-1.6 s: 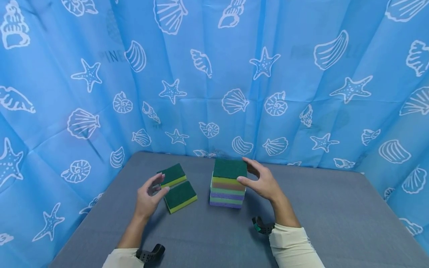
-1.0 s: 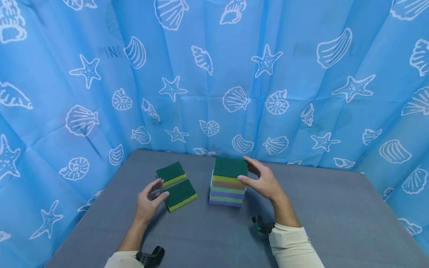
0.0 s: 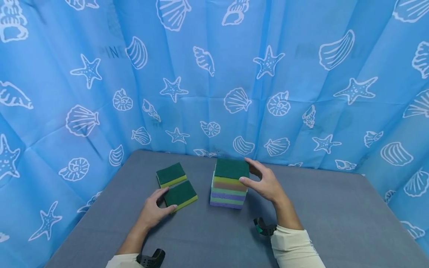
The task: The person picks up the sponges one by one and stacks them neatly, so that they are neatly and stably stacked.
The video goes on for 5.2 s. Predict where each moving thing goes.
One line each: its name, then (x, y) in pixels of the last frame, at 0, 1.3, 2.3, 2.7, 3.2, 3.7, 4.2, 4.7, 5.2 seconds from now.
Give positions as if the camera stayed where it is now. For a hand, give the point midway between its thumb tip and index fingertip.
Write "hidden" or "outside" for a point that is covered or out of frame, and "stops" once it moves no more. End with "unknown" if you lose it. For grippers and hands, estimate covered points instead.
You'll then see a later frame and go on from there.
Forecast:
yellow sponge with green scouring top: (180, 196) (180, 196) (176, 185) (176, 181) (182, 173) (190, 167) (203, 163) (215, 161) (221, 161)
left hand: (177, 196) (176, 196) (168, 184) (167, 180) (175, 172) (183, 166) (195, 161) (207, 159) (215, 157)

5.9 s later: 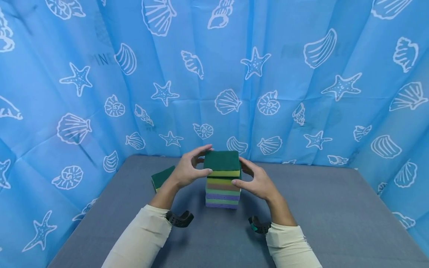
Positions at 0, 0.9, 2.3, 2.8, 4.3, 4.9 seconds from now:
left hand: (216, 158) (220, 158) (220, 159) (218, 157) (169, 157) (161, 166)
right hand: (239, 168) (239, 169) (241, 159) stops

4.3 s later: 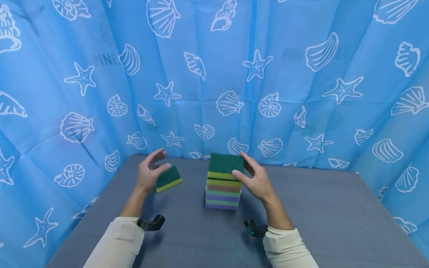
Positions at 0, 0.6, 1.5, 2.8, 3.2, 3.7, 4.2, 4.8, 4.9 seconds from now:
yellow sponge with green scouring top: (168, 179) (168, 179) (167, 179) (164, 177) (163, 175) (164, 172) (167, 169) (174, 164) (177, 163)
left hand: (170, 157) (162, 166) (162, 179) (157, 177) (155, 175) (157, 171) (160, 168) (166, 163) (167, 162)

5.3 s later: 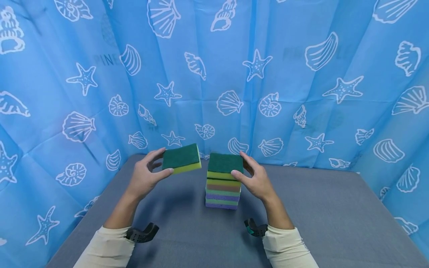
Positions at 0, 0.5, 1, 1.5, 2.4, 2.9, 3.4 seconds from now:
yellow sponge with green scouring top: (182, 159) (189, 156) (198, 154) (208, 154) (222, 156) (225, 157) hidden
left hand: (173, 158) (181, 155) (190, 153) (200, 152) (215, 153) (217, 153) unknown

